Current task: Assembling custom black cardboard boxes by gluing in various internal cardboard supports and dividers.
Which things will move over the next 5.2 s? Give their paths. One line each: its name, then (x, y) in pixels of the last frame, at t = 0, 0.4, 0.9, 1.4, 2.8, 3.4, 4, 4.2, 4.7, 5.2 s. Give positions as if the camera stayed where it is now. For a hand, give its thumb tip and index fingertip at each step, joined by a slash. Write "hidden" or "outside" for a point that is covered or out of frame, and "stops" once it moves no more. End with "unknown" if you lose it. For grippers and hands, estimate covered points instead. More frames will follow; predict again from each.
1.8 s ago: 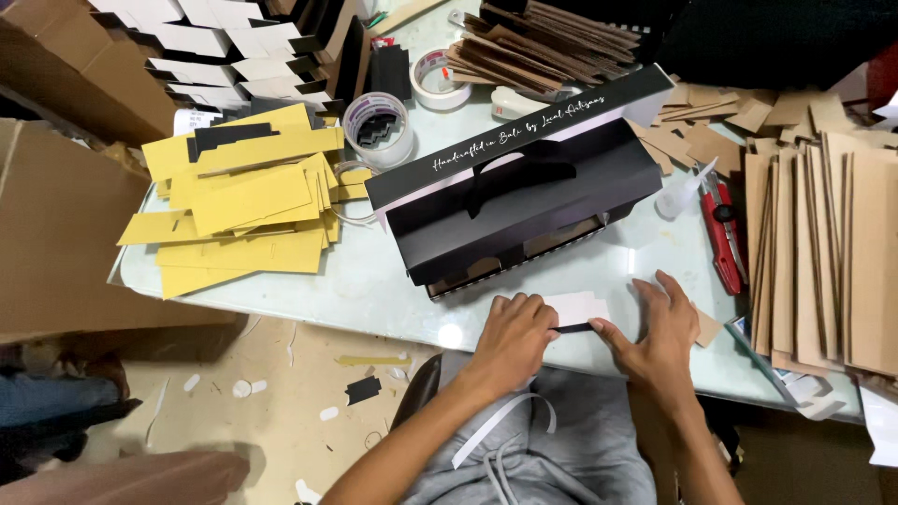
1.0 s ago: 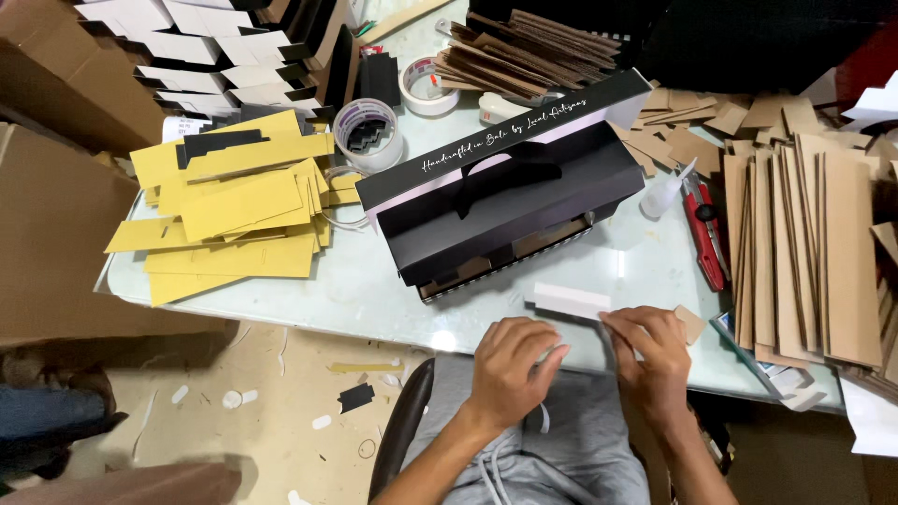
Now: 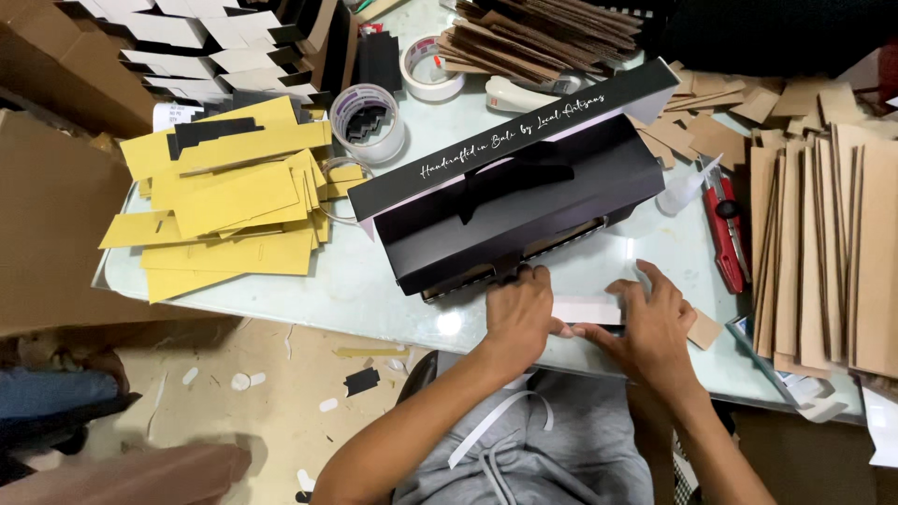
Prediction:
black and white cardboard insert: (581, 311) (573, 311) (574, 308) (583, 375) (557, 383) (556, 368) (567, 390) (531, 336) (527, 332) (527, 344)
left hand: (568, 332)/(538, 290) (556, 326)/(525, 288) (547, 334)/(527, 315) (605, 381)/(597, 375) (576, 377)/(569, 381) (576, 368)/(573, 379) (586, 385)/(574, 385) (526, 334)/(501, 323) (519, 337)/(496, 331) (520, 352)/(497, 322)
right hand: (580, 325)/(616, 295) (611, 313)/(629, 270) (611, 328)/(619, 303) (615, 367)/(641, 345) (593, 367)/(605, 360) (591, 360)/(597, 354) (585, 362)/(586, 355) (633, 348)/(641, 310) (578, 346)/(597, 319) (577, 347)/(579, 335)

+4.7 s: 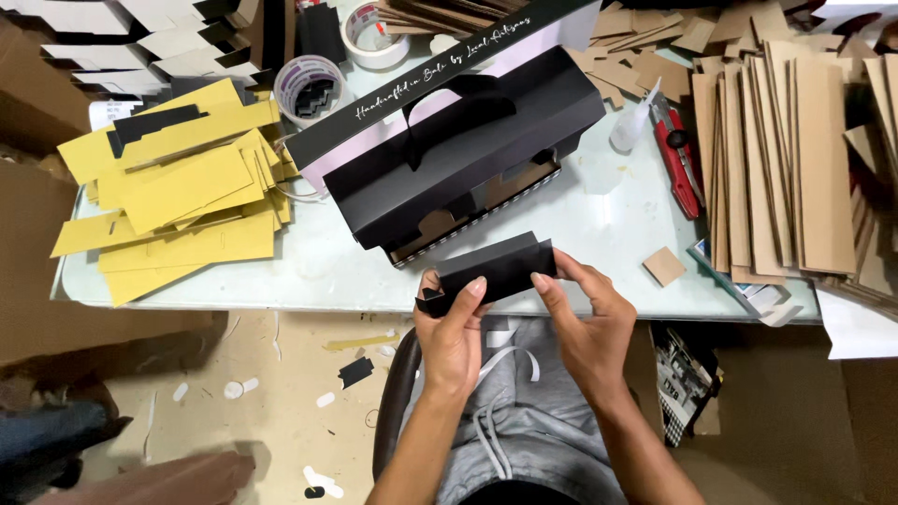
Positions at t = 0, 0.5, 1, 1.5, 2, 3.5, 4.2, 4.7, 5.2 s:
black and white cardboard insert: (490, 274) (492, 286) (515, 269) (575, 254) (563, 265) (565, 254) (572, 251) (573, 248) (559, 249)
left hand: (482, 279)/(460, 277) (486, 295)/(462, 271) (470, 279)/(446, 247) (548, 267)/(532, 225) (553, 281)/(553, 282) (567, 278)/(569, 244) (584, 308)/(570, 245) (591, 307)/(588, 244) (588, 297)/(600, 260)
right hand: (539, 279)/(555, 251) (539, 281)/(541, 270) (592, 277)/(579, 258) (616, 275)/(624, 243) (597, 298)/(592, 287) (579, 270)/(575, 245) (595, 270)/(608, 228) (599, 267)/(613, 238) (601, 271)/(606, 255)

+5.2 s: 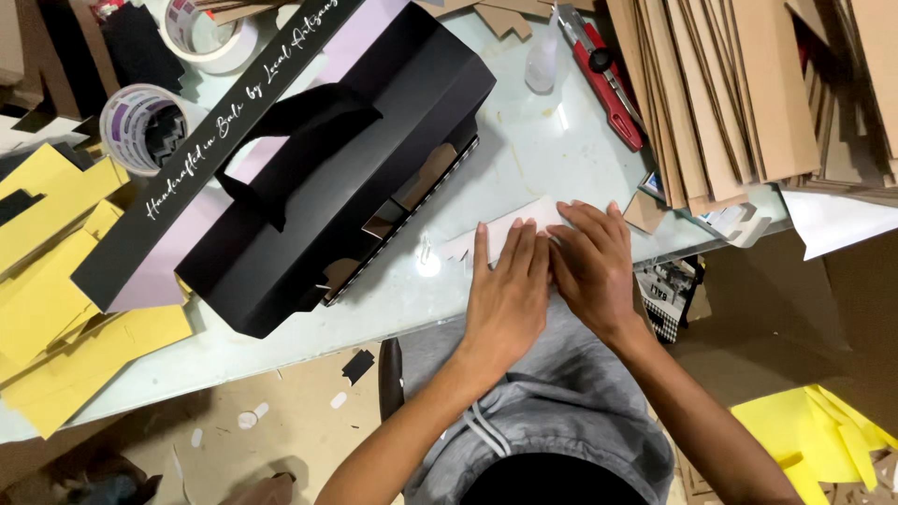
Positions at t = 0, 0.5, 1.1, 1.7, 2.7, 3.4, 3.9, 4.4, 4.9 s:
black and white cardboard insert: (500, 233) (492, 235) (482, 231) (545, 232) (472, 284) (423, 305) (405, 289) (343, 345) (274, 346)
small translucent glue bottle: (542, 65) (542, 65) (542, 65) (542, 65) (542, 65) (545, 62) (575, 159) (479, 239) (380, 283)
left hand: (543, 278)/(545, 234) (522, 265)/(534, 251) (516, 255)/(530, 245) (535, 283)/(545, 273) (486, 293)/(457, 261) (443, 320)/(408, 290) (428, 302)/(394, 276) (369, 356)/(330, 327) (270, 366)/(263, 334)
right hand: (550, 244)/(551, 227) (551, 256)/(549, 235) (550, 262)/(524, 230) (574, 242)/(561, 227) (560, 246)/(552, 222) (529, 79)/(553, 41) (564, 172)/(575, 134) (486, 241)/(475, 227) (397, 272)/(369, 279)

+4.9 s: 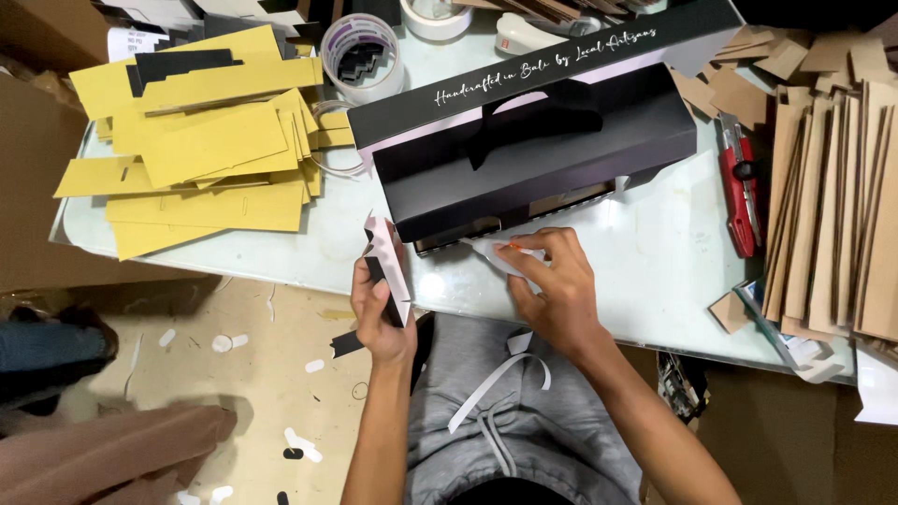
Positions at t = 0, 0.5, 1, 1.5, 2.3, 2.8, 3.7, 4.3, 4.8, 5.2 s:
black and white cardboard insert: (387, 269) (390, 270) (390, 269) (392, 269) (393, 268) (389, 265) (468, 301) (479, 292) (491, 287) (489, 297)
small translucent glue bottle: (508, 258) (499, 258) (535, 251) (555, 253) (510, 272) (593, 288) (675, 184) stops
left hand: (381, 284)/(380, 255) (386, 286)/(384, 260) (389, 285)/(387, 257) (390, 284)/(388, 256) (391, 282)/(388, 251) (382, 278)/(386, 253) (473, 309)/(445, 295) (482, 288)/(468, 289) (469, 294)/(431, 267) (464, 283)/(462, 281)
right hand: (516, 258)/(496, 252) (511, 259)/(486, 256) (543, 253)/(521, 247) (560, 257)/(540, 249) (515, 272)/(499, 265) (580, 296)/(598, 270) (568, 318)/(585, 290) (497, 317)/(504, 287) (507, 300)/(506, 271) (510, 304)/(503, 281)

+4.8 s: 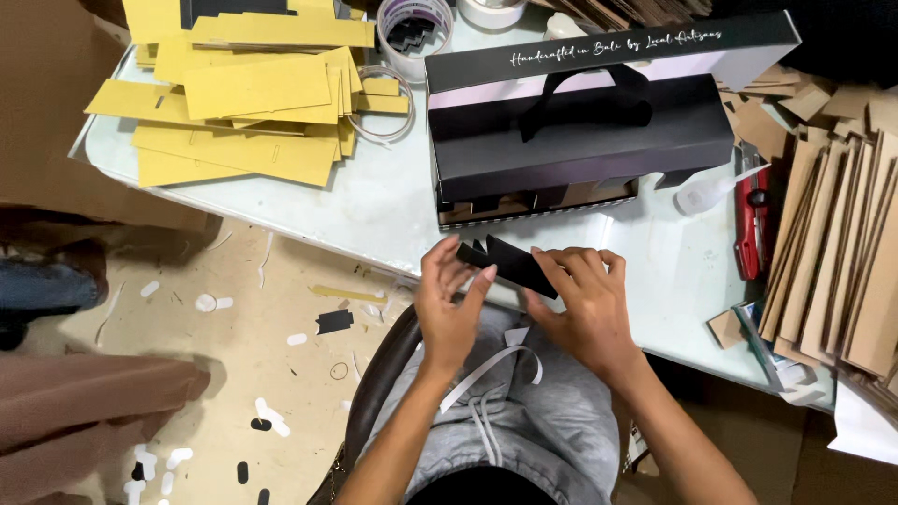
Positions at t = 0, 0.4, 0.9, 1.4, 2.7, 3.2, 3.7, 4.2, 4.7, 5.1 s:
black and white cardboard insert: (514, 267) (512, 275) (520, 269) (524, 266) (529, 275) (524, 268) (483, 220) (467, 210) (464, 204) (461, 194)
left hand: (492, 270)/(458, 240) (490, 257)/(487, 256) (502, 263)/(489, 255) (510, 269)/(502, 244) (492, 294)/(489, 258) (486, 270)/(490, 279) (428, 222)/(428, 209) (444, 226)/(444, 208) (438, 213)/(442, 198) (442, 202)/(413, 154)
right hand: (526, 282)/(532, 253) (530, 285)/(529, 261) (534, 283)/(528, 254) (542, 279)/(529, 254) (544, 289)/(538, 251) (532, 285)/(530, 251) (506, 226)/(497, 210) (501, 213)/(488, 209) (507, 212)/(497, 224) (509, 210)/(492, 213)

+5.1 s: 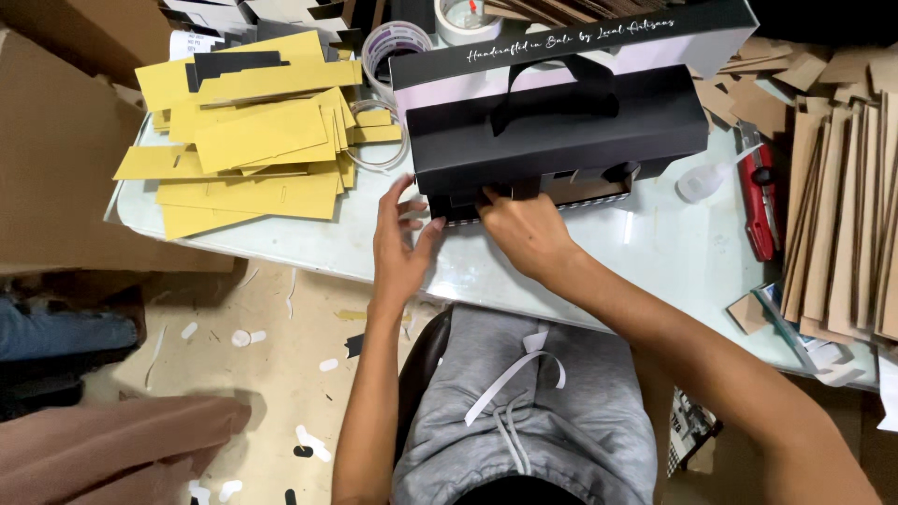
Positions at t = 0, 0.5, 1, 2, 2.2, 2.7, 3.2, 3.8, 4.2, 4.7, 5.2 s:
black and white cardboard insert: (462, 208) (462, 209) (460, 208) (475, 200) (474, 194) (471, 201) (473, 197) (472, 198) (472, 197) (476, 200) (476, 205)
left hand: (443, 218)/(410, 176) (437, 206)/(421, 167) (438, 206)/(421, 166) (436, 206)/(423, 164) (419, 211)/(420, 168) (421, 211)/(426, 169) (425, 213)/(429, 172) (423, 214)/(426, 176) (425, 216)/(425, 177) (433, 217)/(427, 174) (433, 215)/(427, 173)
right hand: (510, 217)/(494, 222) (501, 214)/(500, 216) (500, 197)/(493, 210) (466, 248)/(452, 201) (462, 245)/(449, 202) (462, 243)/(436, 208) (454, 242)/(433, 216) (452, 243)/(440, 229) (453, 237)/(440, 224) (462, 243)/(451, 232) (447, 250)/(446, 215)

